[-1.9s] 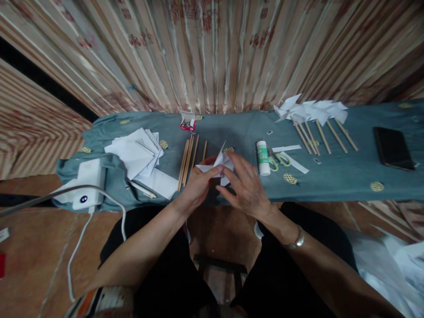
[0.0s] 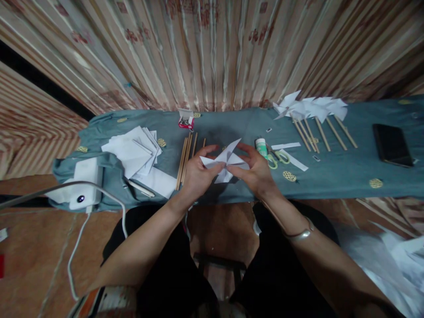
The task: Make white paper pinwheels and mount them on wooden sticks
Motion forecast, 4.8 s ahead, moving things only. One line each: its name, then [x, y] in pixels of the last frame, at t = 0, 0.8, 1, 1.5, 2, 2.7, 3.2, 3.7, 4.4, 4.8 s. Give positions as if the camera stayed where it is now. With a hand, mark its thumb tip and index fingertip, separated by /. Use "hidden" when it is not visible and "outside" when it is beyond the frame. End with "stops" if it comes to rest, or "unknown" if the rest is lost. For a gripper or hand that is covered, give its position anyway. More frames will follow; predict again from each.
white paper pinwheel: [226, 162] [227, 161] [227, 161] [226, 161] [225, 161] [228, 161] [228, 162] [226, 163] [232, 161] [200, 161]
left hand: [227, 164]/[219, 148] [227, 163]/[221, 147] [227, 164]/[222, 147] [228, 164]/[221, 149] [226, 163]/[220, 149] [228, 163]/[221, 150] [230, 164]/[224, 151] [228, 163]/[224, 151] [231, 161]/[227, 148] [198, 160]/[192, 152]
right hand: [225, 166]/[233, 146] [226, 164]/[232, 148] [227, 164]/[232, 149] [226, 163]/[232, 150] [225, 162]/[234, 150] [227, 161]/[236, 150] [227, 162]/[235, 150] [225, 161]/[233, 151] [241, 149]/[240, 145] [230, 154]/[229, 154]

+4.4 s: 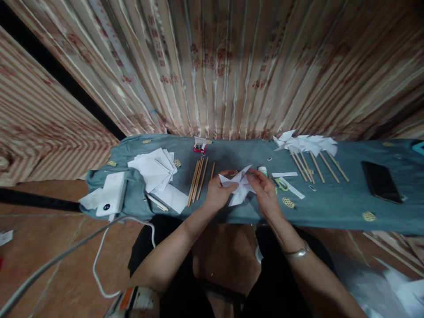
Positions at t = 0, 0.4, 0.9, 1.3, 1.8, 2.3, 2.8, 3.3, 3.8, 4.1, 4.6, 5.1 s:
white paper pinwheel: [239, 185] [213, 183] [181, 168] [173, 161] [173, 158] [168, 158] [168, 157] [169, 158] [169, 158] [172, 157] [195, 162] [202, 166]
left hand: [239, 184]/[235, 173] [212, 182]/[206, 174] [182, 170]/[178, 166] [174, 162]/[170, 161] [173, 159]/[169, 157] [169, 159]/[164, 157] [168, 158]/[163, 156] [168, 159]/[165, 155] [168, 159]/[165, 155] [171, 159]/[167, 155] [195, 163]/[189, 156] [203, 167]/[197, 162]
right hand: [247, 176]/[247, 172] [238, 179]/[236, 178] [225, 187]/[222, 187] [219, 181]/[217, 182] [211, 174]/[212, 172] [211, 170]/[210, 168] [203, 146]/[200, 148] [201, 148]/[200, 147] [201, 145]/[200, 149] [204, 146]/[203, 150] [229, 184]/[226, 184] [231, 186]/[230, 183]

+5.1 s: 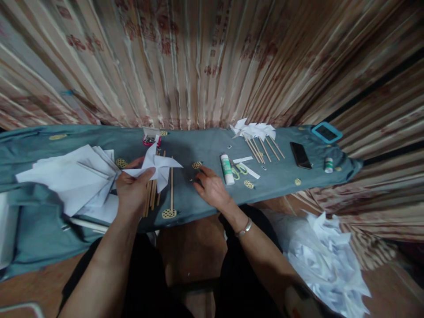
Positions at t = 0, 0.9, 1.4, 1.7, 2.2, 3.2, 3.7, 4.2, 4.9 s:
white paper pinwheel: [156, 165] [164, 167] [163, 168] [164, 168] [165, 168] [176, 173] [183, 180] stops
small metal pin: hidden hidden hidden hidden [196, 188] [195, 184] [186, 182] stops
left hand: [156, 166]/[147, 161] [164, 170]/[157, 160] [162, 170]/[156, 161] [162, 170]/[156, 161] [164, 171]/[158, 162] [174, 175]/[168, 166] [183, 181]/[177, 171] stops
right hand: [195, 182]/[194, 179] [190, 182]/[188, 183] [194, 182]/[189, 182] [197, 182]/[193, 183] [196, 189]/[193, 189] [195, 186]/[193, 187] [189, 184]/[187, 184] stops

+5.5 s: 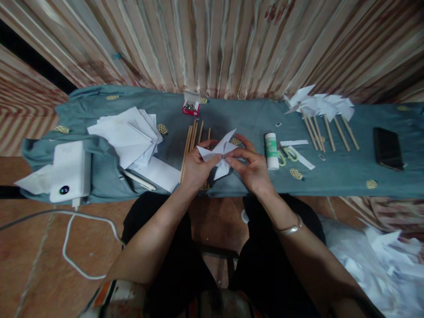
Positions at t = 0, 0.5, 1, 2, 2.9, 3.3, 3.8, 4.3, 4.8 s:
small metal pin: [224, 156] [223, 157] hidden hidden hidden [224, 158] [240, 153] [238, 146] [231, 155]
right hand: [226, 159]/[225, 158] [225, 159]/[227, 159] [225, 160]/[234, 138] [226, 163]/[233, 143] [226, 161]/[237, 147] [226, 161]/[228, 160] [242, 155]/[241, 156] [244, 142]/[242, 152] [232, 154]/[236, 157]

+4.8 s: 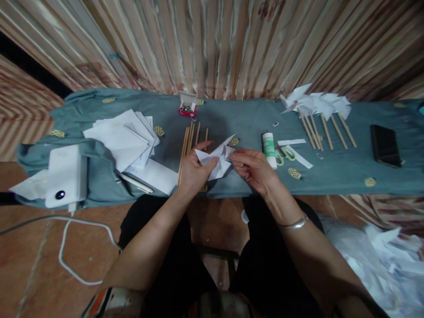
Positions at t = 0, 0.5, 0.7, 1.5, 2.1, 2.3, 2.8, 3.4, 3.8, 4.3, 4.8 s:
small metal pin: [227, 156] [230, 155] [228, 158] [223, 157] [224, 156] [224, 157] [223, 157] [216, 166] [216, 163] stops
right hand: [229, 155]/[233, 158] [231, 154]/[242, 159] [229, 156]/[239, 160] [224, 157]/[227, 157] [224, 156]/[227, 157] [224, 156]/[227, 157] [223, 156]/[226, 158] [220, 167]/[220, 170] [216, 163]/[217, 169] stops

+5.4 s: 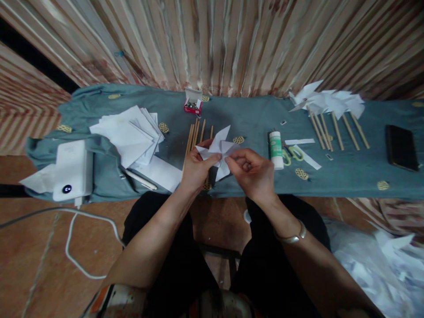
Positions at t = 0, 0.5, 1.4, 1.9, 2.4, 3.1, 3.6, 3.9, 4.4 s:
white paper pinwheel: [221, 153] [232, 165] stops
left hand: [223, 156]/[217, 143] [232, 168]/[223, 148] [236, 170]/[223, 145] [236, 170]/[214, 134] [233, 170]/[229, 168] [234, 167]/[228, 167] [232, 169]/[227, 169] [232, 169]/[227, 170] [232, 169]/[227, 162]
right hand: [229, 158]/[230, 161] [232, 165]/[232, 164] [234, 168]/[232, 169] [236, 165]/[231, 161] [235, 167]/[232, 163] [233, 166]/[233, 165] stops

